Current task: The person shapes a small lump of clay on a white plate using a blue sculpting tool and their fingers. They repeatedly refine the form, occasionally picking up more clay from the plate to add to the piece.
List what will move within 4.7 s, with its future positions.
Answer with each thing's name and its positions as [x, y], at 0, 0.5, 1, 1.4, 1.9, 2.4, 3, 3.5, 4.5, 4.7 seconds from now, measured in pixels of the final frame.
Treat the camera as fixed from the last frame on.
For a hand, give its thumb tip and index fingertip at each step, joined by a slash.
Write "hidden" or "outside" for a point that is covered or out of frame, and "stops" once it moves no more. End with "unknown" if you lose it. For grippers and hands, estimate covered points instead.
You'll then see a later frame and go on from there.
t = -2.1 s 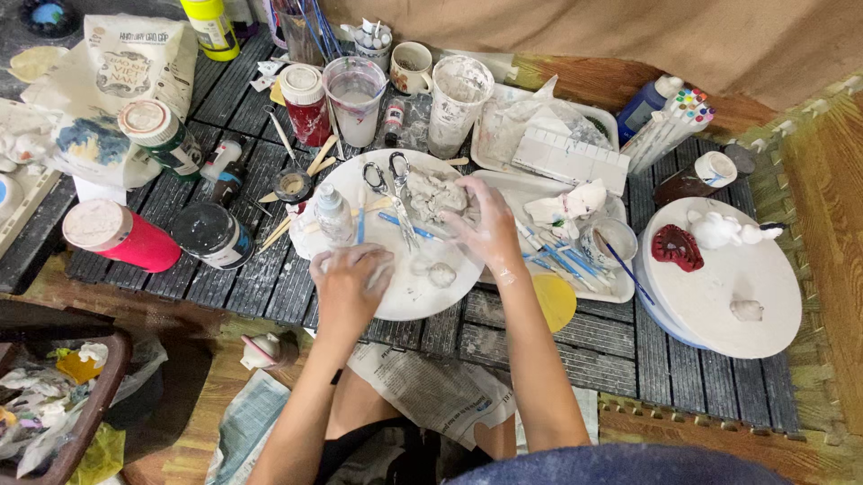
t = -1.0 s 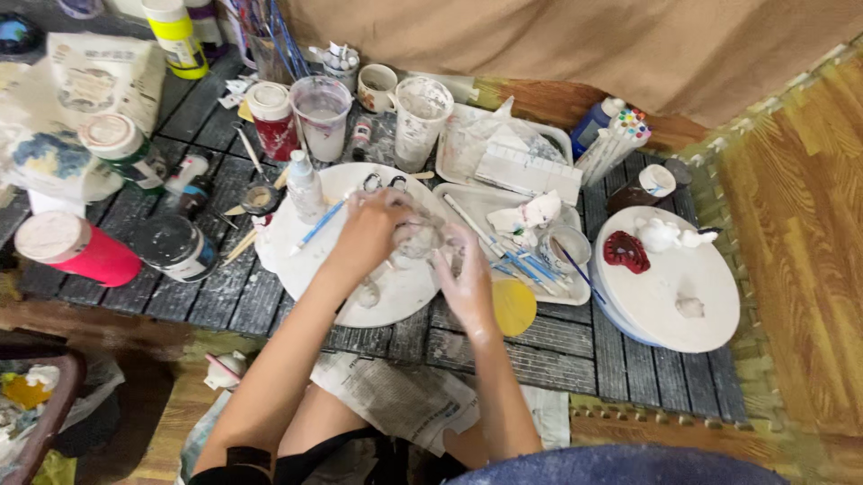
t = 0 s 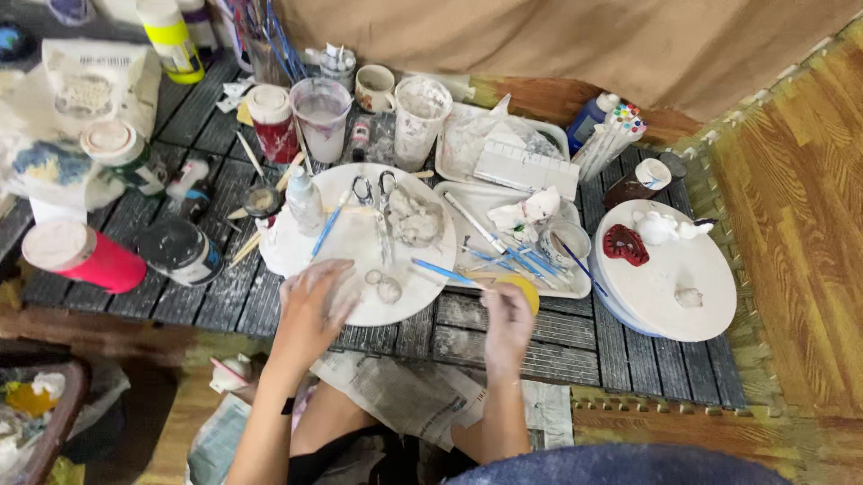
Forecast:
blue sculpting tool: [445, 273] [457, 358] [434, 340] [376, 333] [373, 309] [465, 313] [433, 317] [440, 308] [452, 315] [432, 360]
small clay piece with key ring: [388, 290] [388, 290] [388, 290] [388, 290] [388, 290] [388, 290] [402, 272] [403, 277] stops
left hand: [358, 304]/[353, 267] [452, 359]/[455, 350] [434, 360]/[432, 347] [380, 347]/[382, 336] [377, 327]/[380, 314] [405, 326]/[400, 289] [409, 311]/[410, 277] [408, 307]/[412, 281] [388, 304]/[389, 297] [364, 299]/[375, 291]
right hand: [491, 289]/[489, 288] [493, 319]/[477, 322] [471, 315]/[466, 310] [467, 253]/[471, 249] [422, 257]/[426, 239] [462, 316]/[461, 312] [425, 321]/[428, 309] [433, 310]/[433, 298] [447, 320]/[447, 311] [419, 351]/[424, 351]

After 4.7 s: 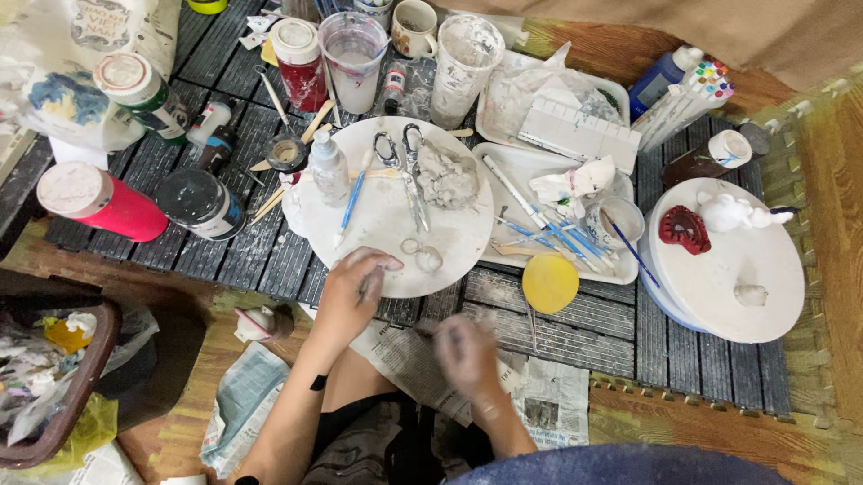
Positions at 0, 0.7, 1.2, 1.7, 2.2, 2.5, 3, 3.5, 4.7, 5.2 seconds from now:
blue sculpting tool: [452, 342] [388, 380] [350, 403] [397, 354] [461, 289] [460, 282] [459, 282] [458, 283] [463, 273] [469, 271]
large printed newspaper sheet: [415, 369] [441, 368] [386, 373] [398, 382] stops
left hand: [382, 271]/[395, 264] [379, 270]/[390, 261] [395, 271]/[404, 264] [416, 270]/[416, 247] [428, 283]/[428, 260] [426, 280]/[427, 259] stops
right hand: [439, 327]/[443, 326] [372, 343]/[368, 324] [348, 439]/[349, 422] [455, 326]/[457, 347] [453, 286]/[451, 275] [451, 283]/[447, 271] [450, 281]/[447, 270] [447, 284]/[448, 273] [450, 280]/[448, 268] [455, 281]/[450, 270]

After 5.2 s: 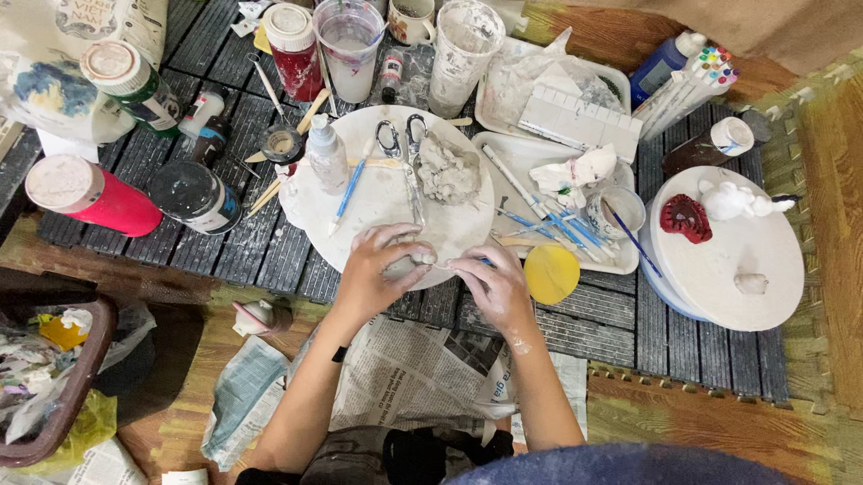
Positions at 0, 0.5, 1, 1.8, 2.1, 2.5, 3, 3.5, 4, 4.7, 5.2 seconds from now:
blue sculpting tool: [472, 263] [474, 269] [404, 262] [389, 262] [403, 265] [422, 270] [429, 265] [406, 264] [397, 267] stops
small clay piece with key ring: [423, 255] [405, 260] [352, 246] [352, 243] [352, 240] [354, 241] stops
left hand: [423, 273]/[424, 252] [411, 286]/[410, 244] [355, 270]/[345, 242] [355, 259]/[345, 244] [359, 255]/[353, 244] [430, 225]/[434, 208] [443, 229]/[458, 184] [355, 270]/[351, 244] stops
right hand: [458, 273]/[453, 262] [463, 268]/[460, 257] [397, 263]/[392, 252] [380, 256]/[376, 241] [392, 258]/[386, 242] [405, 264]/[410, 258] [410, 254]/[413, 249] [395, 259]/[389, 243] [383, 261]/[377, 246] stops

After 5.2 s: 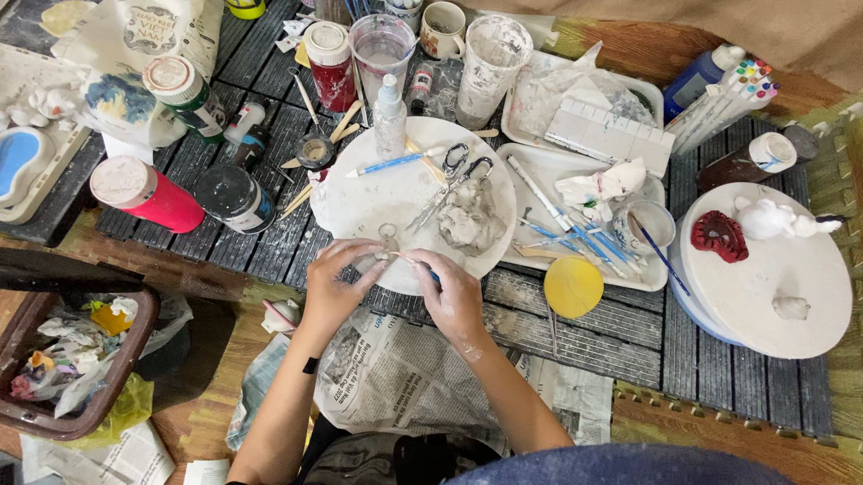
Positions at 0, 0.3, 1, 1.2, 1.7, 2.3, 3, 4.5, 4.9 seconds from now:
blue sculpting tool: [427, 272] [429, 273] [441, 273] [445, 273] [455, 271] [460, 269] [447, 270] [439, 272] [439, 273]
left hand: [385, 266]/[381, 248] [384, 267]/[379, 248] [389, 270]/[383, 250] [391, 271]/[384, 251] [400, 259]/[395, 252] [473, 232]/[485, 206] [382, 267]/[379, 249] [387, 271]/[384, 254] [388, 271]/[384, 254]
right hand: [416, 264]/[411, 250] [418, 266]/[413, 253] [429, 268]/[424, 256] [432, 268]/[427, 256] [443, 265]/[438, 253] [444, 263]/[443, 259] [435, 265]/[428, 253] [427, 266]/[422, 254] [428, 268]/[423, 254]

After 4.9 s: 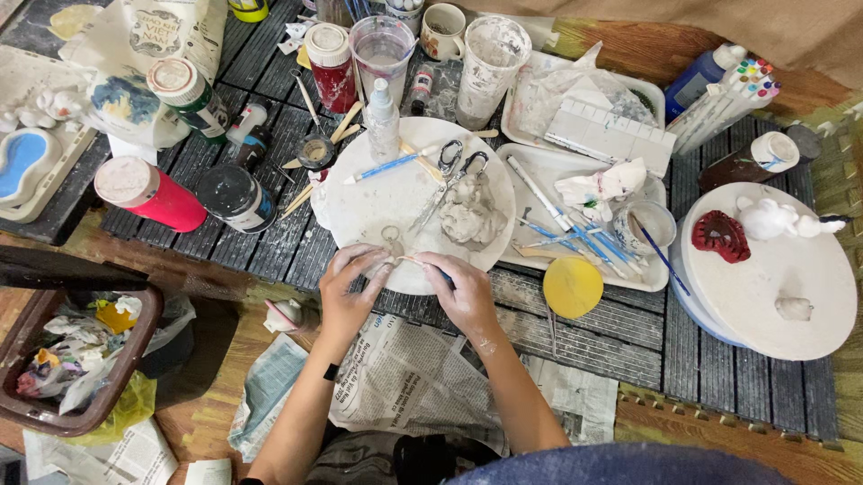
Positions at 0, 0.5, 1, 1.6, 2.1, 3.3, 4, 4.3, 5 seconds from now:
right hand: [427, 267]/[423, 254] [430, 267]/[424, 253] [427, 268]/[420, 255] [433, 268]/[425, 258] [439, 264]/[432, 253] [413, 280]/[415, 269] [416, 276]/[414, 265] [416, 277]/[414, 266] [423, 269]/[423, 257]

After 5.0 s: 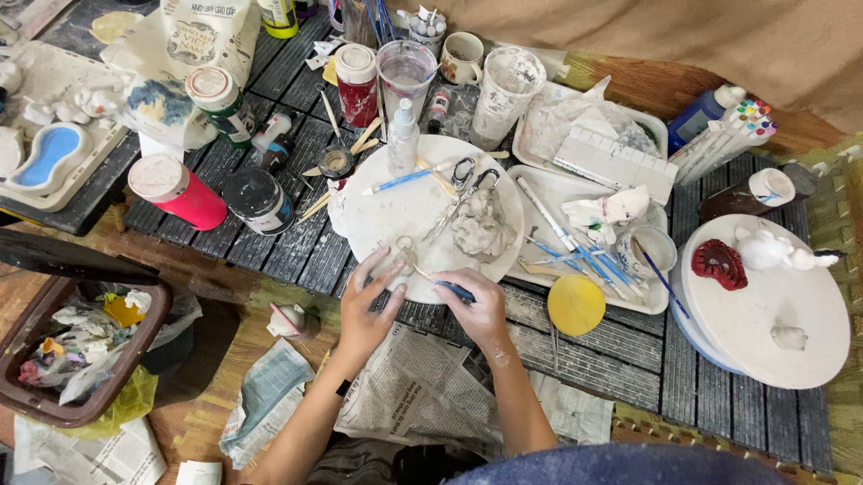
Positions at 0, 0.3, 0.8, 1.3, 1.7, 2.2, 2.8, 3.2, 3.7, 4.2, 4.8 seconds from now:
blue sculpting tool: [450, 287] [453, 289] [456, 289] [473, 289] [514, 279] [513, 303] [453, 297] [454, 299] [459, 299] [477, 309] [488, 295]
left hand: [404, 290]/[402, 264] [409, 286]/[403, 264] [407, 280]/[405, 266] [392, 266]/[392, 252] [480, 265]/[483, 223] [464, 268]/[465, 221] [412, 288]/[406, 268] [414, 285]/[409, 268] [416, 288]/[408, 267] [438, 298]/[439, 289] [466, 233]/[471, 235]
right hand: [438, 287]/[439, 275] [440, 288]/[441, 276] [443, 289]/[442, 276] [458, 287]/[458, 276] [502, 273]/[504, 262] [514, 305]/[510, 294] [450, 293]/[444, 276] [449, 294]/[443, 277] [454, 298]/[446, 281] [472, 308]/[463, 292] [483, 294]/[481, 280]

